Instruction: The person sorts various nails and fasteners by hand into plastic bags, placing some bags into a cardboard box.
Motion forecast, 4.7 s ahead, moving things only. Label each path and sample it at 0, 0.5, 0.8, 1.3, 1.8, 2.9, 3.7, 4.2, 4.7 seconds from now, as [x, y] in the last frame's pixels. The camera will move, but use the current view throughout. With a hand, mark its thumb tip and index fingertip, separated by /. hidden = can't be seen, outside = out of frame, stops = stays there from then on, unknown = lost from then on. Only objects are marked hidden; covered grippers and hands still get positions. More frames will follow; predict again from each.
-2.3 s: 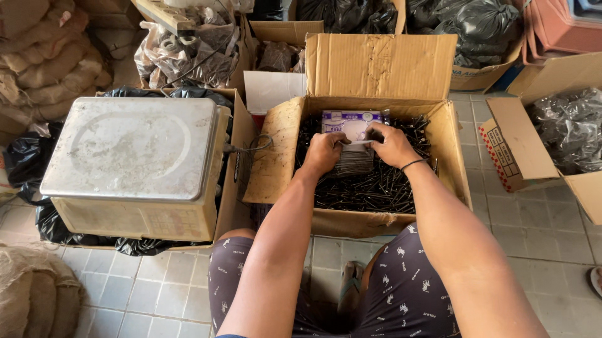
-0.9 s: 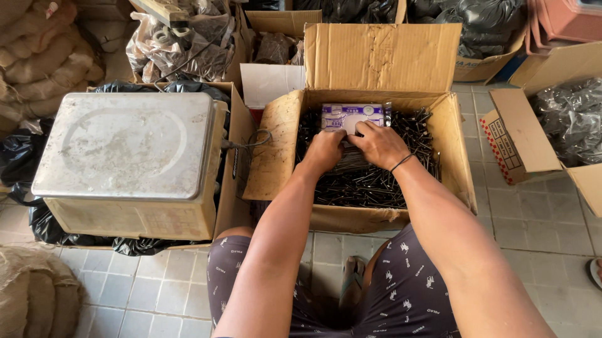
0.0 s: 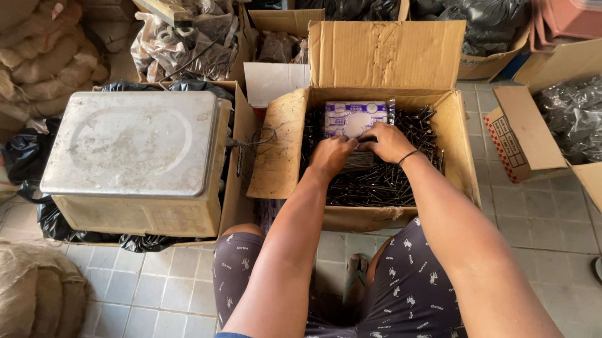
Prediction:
clear plastic bag of nails: [359, 157] [356, 157] [355, 158] [355, 162] [359, 164] [320, 182] [279, 186] [287, 177] [305, 184]
left hand: [347, 145]/[354, 145] [345, 143]/[355, 141] [351, 143]/[352, 143] [349, 156]/[351, 150] [342, 158]/[347, 152] [300, 176]/[308, 169] [263, 183]/[266, 177] [275, 171]/[273, 169] [289, 176]/[293, 170]
right hand: [357, 144]/[358, 140] [363, 139]/[355, 137] [362, 139]/[359, 138] [366, 147]/[360, 145] [363, 154]/[359, 146] [323, 170]/[338, 154] [267, 251]/[269, 246] [267, 286]/[266, 277] [332, 175]/[317, 153]

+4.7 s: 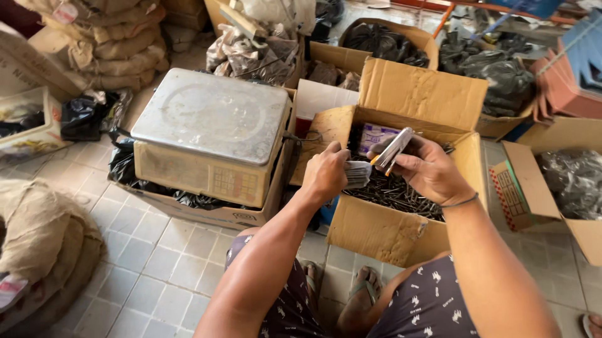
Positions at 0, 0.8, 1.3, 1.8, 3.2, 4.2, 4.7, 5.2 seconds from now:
clear plastic bag of nails: [356, 175] [356, 176] [354, 176] [353, 177] [352, 181] stops
metal stapler with orange tip: [393, 150] [387, 149] [382, 151] [376, 155] [371, 160] [383, 151] [364, 161] [360, 165]
left hand: [344, 166]/[347, 162] [346, 170]/[348, 167] [348, 170]/[349, 166] [347, 170]/[351, 164] [351, 171]/[355, 167] [346, 169]/[347, 161] [336, 173]/[333, 166] [339, 171]/[341, 170]
right hand: [396, 159]/[386, 141] [379, 150]/[387, 141] [373, 150]/[385, 141] [364, 158]/[382, 148] [359, 170]/[364, 164] [370, 159]/[373, 149] [352, 168]/[356, 153] [348, 173]/[352, 157]

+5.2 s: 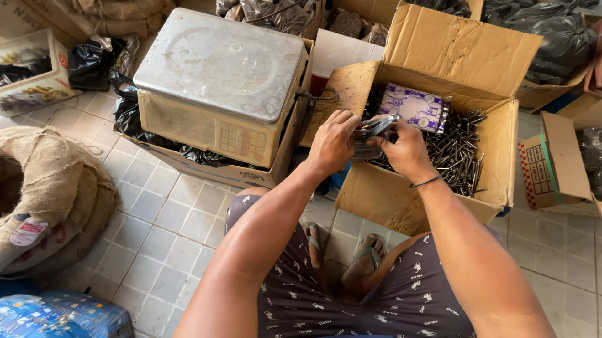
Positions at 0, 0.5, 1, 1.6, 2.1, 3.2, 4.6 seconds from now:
left hand: [355, 131]/[357, 131] [359, 131]/[359, 127] [358, 135]/[359, 126] [371, 137]/[373, 114] [364, 137]/[365, 117] [348, 129]/[347, 126] [349, 127]/[353, 124]

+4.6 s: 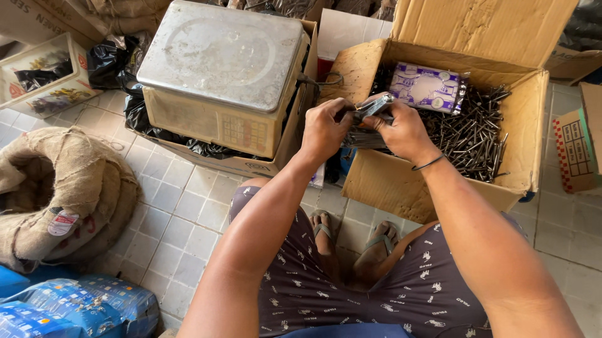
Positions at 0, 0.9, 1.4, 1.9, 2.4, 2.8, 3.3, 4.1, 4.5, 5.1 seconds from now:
clear plastic bag of nails: [364, 135] [364, 135] [363, 136] [360, 136] [360, 134] [370, 133] [374, 129] [366, 124] [364, 108] [342, 107]
metal stapler with orange tip: [374, 106] [378, 105] [374, 104] [374, 103] [376, 100] [384, 97] [400, 93] [408, 102] hidden hidden
left hand: [351, 113]/[354, 110] [355, 112]/[354, 107] [353, 109]/[352, 105] [354, 109]/[353, 107] [356, 111]/[356, 108] [357, 113]/[356, 109] [379, 127]/[366, 105] [368, 120]/[348, 104] [357, 90]/[349, 94] [326, 82]/[328, 83]
right hand: [361, 112]/[364, 102] [362, 112]/[364, 107] [359, 113]/[364, 111] [358, 113]/[365, 110] [361, 105]/[365, 106] [373, 100]/[369, 91] [397, 89]/[394, 82] [391, 111]/[407, 105] [390, 88]/[383, 83] [345, 121]/[364, 97]

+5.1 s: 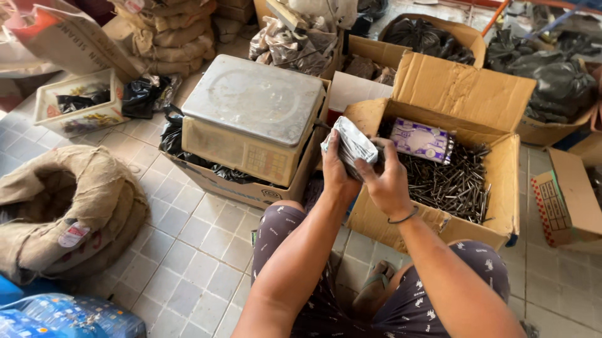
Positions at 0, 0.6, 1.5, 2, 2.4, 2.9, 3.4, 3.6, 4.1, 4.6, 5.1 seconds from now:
clear plastic bag of nails: [353, 147] [381, 160] [522, 230] outside outside outside [516, 328] [516, 328] hidden hidden hidden
purple and white pack of plastic bags: [421, 141] [421, 141] [421, 141] [421, 141] [421, 141] [421, 141] [421, 141] [421, 141] [410, 146] [410, 153] [402, 171]
open cardboard box of loose nails: [436, 177] [436, 177] [436, 177] [436, 177] [436, 177] [436, 177] [436, 177] [436, 177] [436, 177] [427, 174] [418, 183]
left hand: [341, 127]/[341, 129] [394, 150]/[391, 151] [551, 218]/[537, 226] outside/[586, 336] [597, 315]/[571, 305] [581, 304]/[564, 297] [512, 141]/[509, 142] [409, 109]/[406, 108] [388, 211]/[383, 201] [378, 200]/[376, 204] [376, 227]/[384, 225]
right hand: [355, 158]/[370, 141] [440, 148]/[399, 143] [523, 256]/[525, 238] outside outside outside [562, 218]/[566, 210] [450, 146]/[448, 140] [409, 150]/[409, 146] [407, 164]/[404, 165] [408, 174]/[405, 166]

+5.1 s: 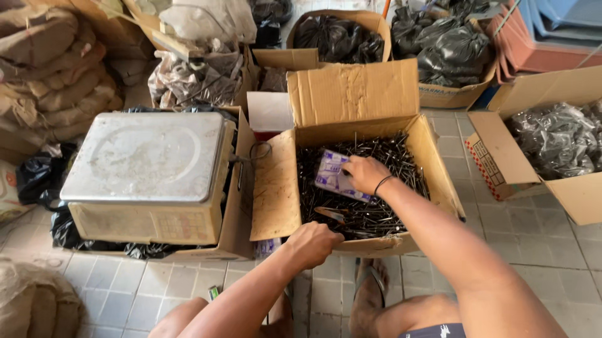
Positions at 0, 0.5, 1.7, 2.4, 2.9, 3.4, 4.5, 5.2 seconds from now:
purple and white pack of plastic bags: [343, 176] [349, 165] [347, 173] [355, 180] [349, 173] [349, 179] [358, 177] [384, 197]
left hand: [329, 250]/[337, 244] [334, 173]/[333, 169] [328, 167]/[329, 165] [370, 188]/[353, 164] [353, 179]/[346, 177] [356, 180]/[345, 185] [369, 197]/[357, 176] [378, 218]/[367, 206]
right hand: [349, 179]/[345, 171] [347, 180]/[346, 179] [349, 173]/[350, 172] [359, 159]/[358, 161] [345, 141]/[340, 146] [356, 168]/[325, 153] [349, 160]/[354, 163] [364, 142]/[370, 135]

